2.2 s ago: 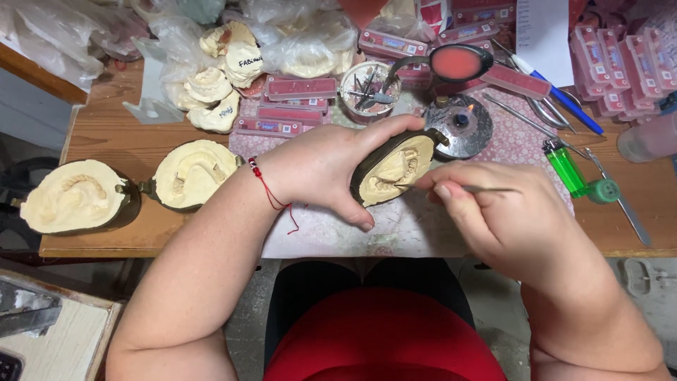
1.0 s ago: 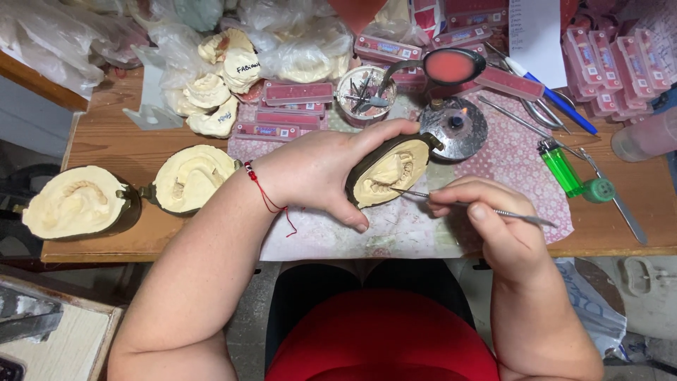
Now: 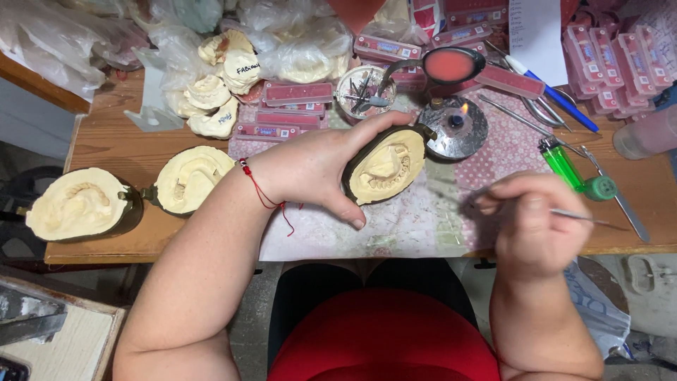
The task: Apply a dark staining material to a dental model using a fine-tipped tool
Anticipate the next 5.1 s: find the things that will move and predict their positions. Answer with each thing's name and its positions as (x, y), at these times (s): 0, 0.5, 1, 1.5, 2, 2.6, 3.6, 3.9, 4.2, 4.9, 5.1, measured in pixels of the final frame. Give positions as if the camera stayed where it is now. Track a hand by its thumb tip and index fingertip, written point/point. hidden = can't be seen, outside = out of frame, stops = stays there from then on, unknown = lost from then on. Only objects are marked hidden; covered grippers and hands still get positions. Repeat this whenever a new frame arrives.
double-ended metal wax carving tool: (537, 210) (545, 154) (538, 154) stops
right hand: (530, 191)/(499, 190) (560, 147)/(530, 139) (554, 153)/(529, 143) (560, 155)/(531, 144) (561, 156)/(533, 144) (556, 155)/(530, 144) stops

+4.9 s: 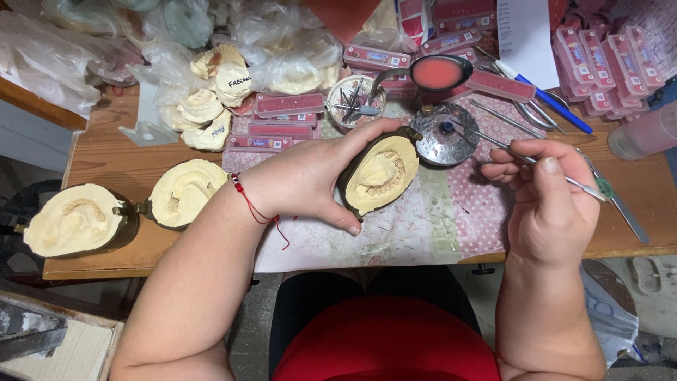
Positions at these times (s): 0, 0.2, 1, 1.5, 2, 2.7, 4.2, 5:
right hand: (543, 160)/(521, 148) (543, 161)/(521, 150) (541, 161)/(522, 150) (540, 161)/(521, 150) (540, 161)/(520, 150) (539, 161)/(521, 150) (541, 160)/(521, 150) (564, 163)/(533, 153)

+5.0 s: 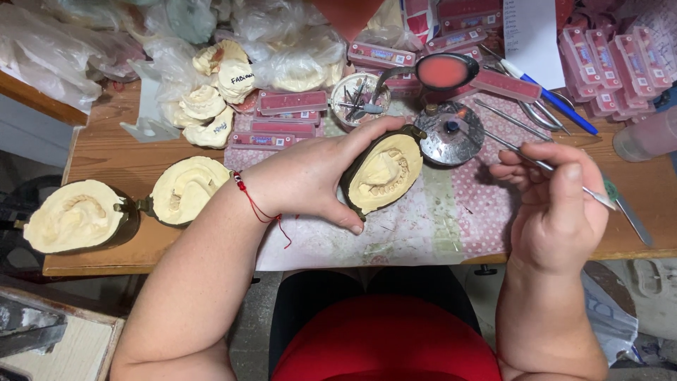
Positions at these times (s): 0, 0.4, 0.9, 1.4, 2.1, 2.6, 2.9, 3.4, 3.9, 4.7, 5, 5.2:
double-ended metal wax carving tool: (537, 163) (473, 227) (467, 227) (467, 228) (438, 220) (447, 214) (449, 223) (450, 188) (469, 196) (464, 215) (477, 223) (482, 217)
right hand: (569, 164)/(537, 154) (491, 230)/(468, 222) (480, 227)/(459, 224) (480, 226)/(458, 226) (428, 209)/(424, 219) (431, 199)/(414, 194) (436, 222)/(409, 215) (435, 183)/(413, 182) (457, 181)/(434, 187) (460, 211)/(425, 206) (474, 221)/(438, 221) (475, 212)/(447, 208)

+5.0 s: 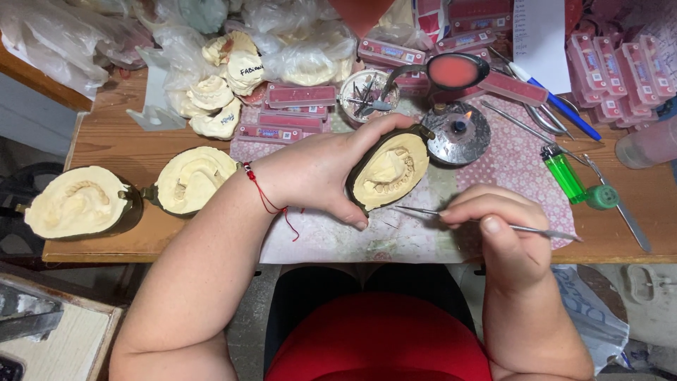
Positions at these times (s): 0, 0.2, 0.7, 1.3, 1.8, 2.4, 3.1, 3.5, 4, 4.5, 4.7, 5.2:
double-ended metal wax carving tool: (488, 222) (493, 216) (495, 213) (540, 205) (534, 166) (529, 165) (529, 165) (530, 166) stops
left hand: (360, 230)/(411, 124) (358, 231)/(411, 124) (357, 228)/(413, 126) (354, 231)/(413, 126) (361, 220)/(406, 126) (368, 219)/(404, 126) stops
right hand: (486, 219)/(447, 219) (486, 211)/(457, 207) (493, 207)/(468, 207) (538, 194)/(510, 188) (555, 168)/(525, 152) (553, 172)/(526, 154) (553, 173)/(525, 156) (557, 171)/(527, 157) (554, 172)/(524, 155) stops

